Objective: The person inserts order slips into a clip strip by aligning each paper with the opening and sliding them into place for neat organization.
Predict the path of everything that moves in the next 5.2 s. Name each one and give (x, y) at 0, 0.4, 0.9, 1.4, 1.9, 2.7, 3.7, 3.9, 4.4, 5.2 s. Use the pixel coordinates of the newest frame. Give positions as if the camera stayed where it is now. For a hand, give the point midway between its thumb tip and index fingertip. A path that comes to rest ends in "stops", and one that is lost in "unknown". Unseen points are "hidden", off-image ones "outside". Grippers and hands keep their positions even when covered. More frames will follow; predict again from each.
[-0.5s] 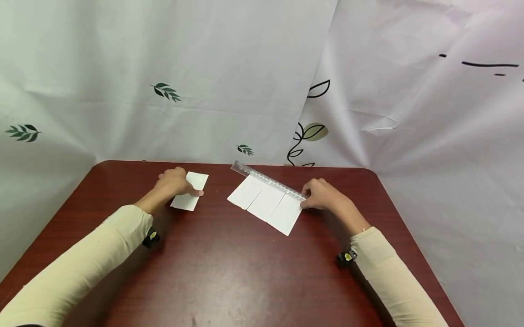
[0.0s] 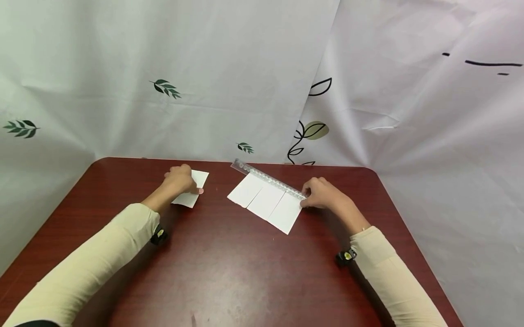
white paper slip: (191, 188) (192, 188) (195, 186) (195, 183) (194, 182) (197, 179) (213, 178) (216, 179) (218, 178) (222, 180)
left hand: (187, 183) (189, 186) (193, 183) (192, 177) (188, 173) (189, 172) (206, 169) (209, 170) (211, 168) (214, 171)

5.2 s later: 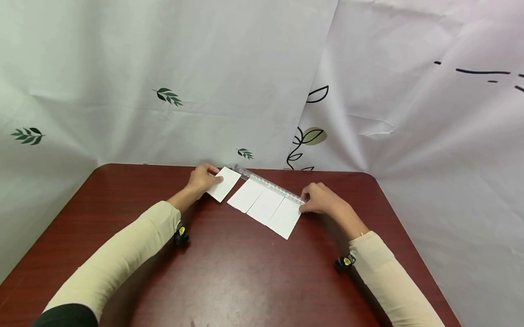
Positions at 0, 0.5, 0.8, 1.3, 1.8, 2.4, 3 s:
left hand: (214, 176) (218, 176) (221, 176) (223, 175) (225, 176) (226, 175) (215, 175)

